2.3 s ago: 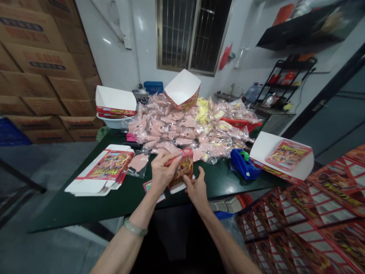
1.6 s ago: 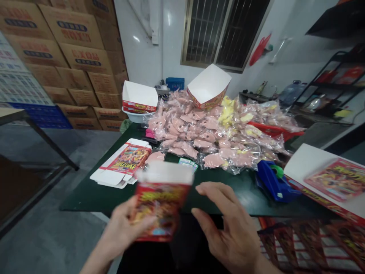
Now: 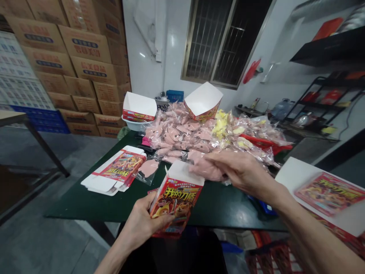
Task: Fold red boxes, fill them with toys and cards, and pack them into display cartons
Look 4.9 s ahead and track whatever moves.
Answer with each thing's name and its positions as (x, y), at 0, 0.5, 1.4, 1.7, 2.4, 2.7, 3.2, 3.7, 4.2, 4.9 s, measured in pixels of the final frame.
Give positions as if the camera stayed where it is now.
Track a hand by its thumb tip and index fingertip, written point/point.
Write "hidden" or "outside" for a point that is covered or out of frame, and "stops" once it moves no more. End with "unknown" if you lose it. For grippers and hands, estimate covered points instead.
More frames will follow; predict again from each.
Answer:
red printed toy box: (177, 202) (183, 201) (84, 189) (60, 213) (117, 194) (117, 195) (116, 194) (145, 196) (166, 201) (158, 203)
bagged pink toy: (205, 167) (189, 179) hidden hidden hidden hidden hidden hidden hidden hidden
red-bordered teal card stack: (155, 199) (155, 199) (155, 199) (151, 218) (205, 193) (203, 194) (198, 199) stops
left hand: (176, 214)/(174, 199) (183, 215)/(178, 203) (101, 199)/(87, 193) (79, 217)/(62, 213) (123, 203)/(113, 196) (124, 203)/(115, 196) (121, 205)/(111, 198) (143, 209)/(137, 202) (163, 214)/(161, 206) (159, 215)/(154, 191)
right hand: (218, 163)/(206, 160) (191, 172)/(195, 184) (166, 216)/(160, 209) (160, 227)/(154, 227) (209, 203)/(211, 208) (216, 188)/(206, 182) (177, 190)/(181, 186) (189, 171)/(187, 172) (192, 184)/(178, 183) (162, 203)/(159, 185)

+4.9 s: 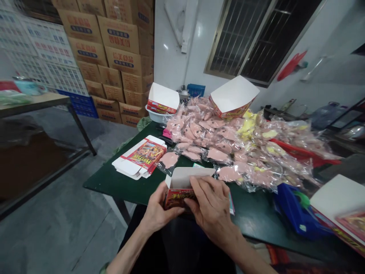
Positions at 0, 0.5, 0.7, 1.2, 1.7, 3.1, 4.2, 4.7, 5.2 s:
red printed toy box: (184, 195) (192, 195) (192, 196) (193, 193) (195, 194) (192, 196) hidden hidden hidden
left hand: (183, 206)/(177, 182) (177, 192)/(179, 181) (173, 182)/(180, 180) (180, 179)/(179, 183) (182, 183)/(186, 181) (184, 191)/(191, 190) unknown
right hand: (189, 196)/(188, 177) (211, 193)/(212, 180) (213, 194)/(206, 186) (215, 195)/(210, 186) (213, 192)/(212, 184) (209, 202)/(204, 196) (323, 212)/(322, 215) (315, 209)/(311, 209) (307, 219)/(305, 220)

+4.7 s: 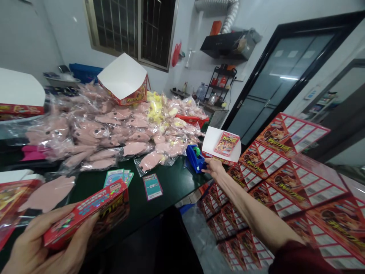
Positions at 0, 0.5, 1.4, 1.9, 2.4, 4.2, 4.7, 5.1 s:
red printed toy box: hidden hidden (105, 213) (94, 212) (201, 149) (216, 131) (208, 142) hidden
right hand: (204, 157)/(204, 158) (202, 167)/(202, 168) (96, 215)/(126, 180) (109, 225)/(123, 196) (226, 142)/(224, 136) (228, 125)/(226, 124) (215, 138)/(218, 132) unknown

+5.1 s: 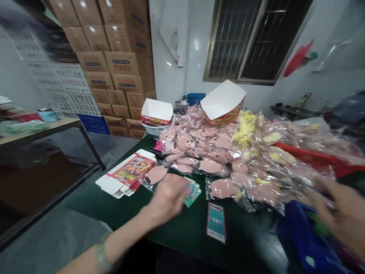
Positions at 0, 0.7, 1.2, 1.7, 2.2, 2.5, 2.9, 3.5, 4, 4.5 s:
red printed toy box: (132, 169) (126, 170) (115, 195) (151, 194) (152, 203) (154, 202) (151, 204) (150, 214) (147, 219) (162, 211)
left hand: (187, 191)/(189, 188) (130, 183)/(116, 168) (117, 198)/(120, 188) (150, 195)/(152, 188) (148, 197)/(140, 174) (142, 191)/(149, 185) (143, 181)/(145, 168) (137, 193)/(146, 189) (142, 198)/(147, 201) (156, 209)/(159, 196)

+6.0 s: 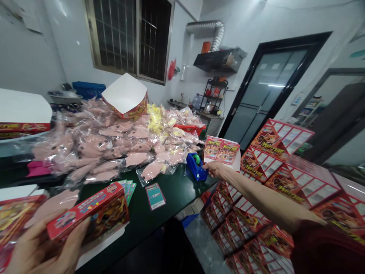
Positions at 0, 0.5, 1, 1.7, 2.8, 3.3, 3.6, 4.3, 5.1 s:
red printed toy box: hidden hidden hidden (94, 231) (97, 228) (73, 229) (77, 243) (62, 253) (102, 241)
bagged pink toy: (152, 170) (152, 170) (152, 170) (152, 170) (152, 170) (152, 170) (152, 170) (160, 167) (133, 207)
right hand: (203, 161)/(204, 163) (205, 168)/(205, 168) (201, 182)/(202, 187) (108, 213)/(125, 182) (102, 219)/(127, 196) (121, 218)/(131, 198) (86, 249)/(88, 232) (155, 166)/(154, 164) (150, 194)/(145, 203)

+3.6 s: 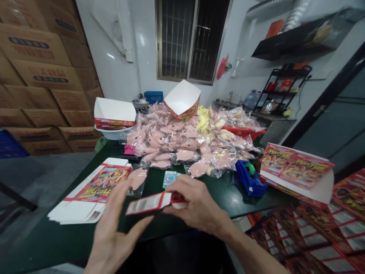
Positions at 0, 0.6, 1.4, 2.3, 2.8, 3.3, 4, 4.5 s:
red printed toy box: (157, 204) (142, 207) (166, 211) (169, 213) (166, 214) (161, 222) (167, 215) (164, 216)
bagged pink toy: (198, 169) (207, 166) (199, 193) (172, 195) (165, 184) (159, 200) (171, 182) (159, 199)
left hand: (147, 211)/(135, 186) (144, 208)/(138, 206) (169, 204)/(163, 193) (171, 211)/(166, 202) (167, 207)/(161, 200) (139, 205)/(146, 222) (150, 201)/(150, 221) (146, 203)/(155, 214)
right hand: (162, 212)/(162, 200) (202, 164)/(201, 162) (213, 188)/(205, 195) (172, 189)/(151, 166) (180, 183)/(169, 176) (170, 207)/(161, 194) (170, 191)/(174, 183) (162, 222)/(153, 212)

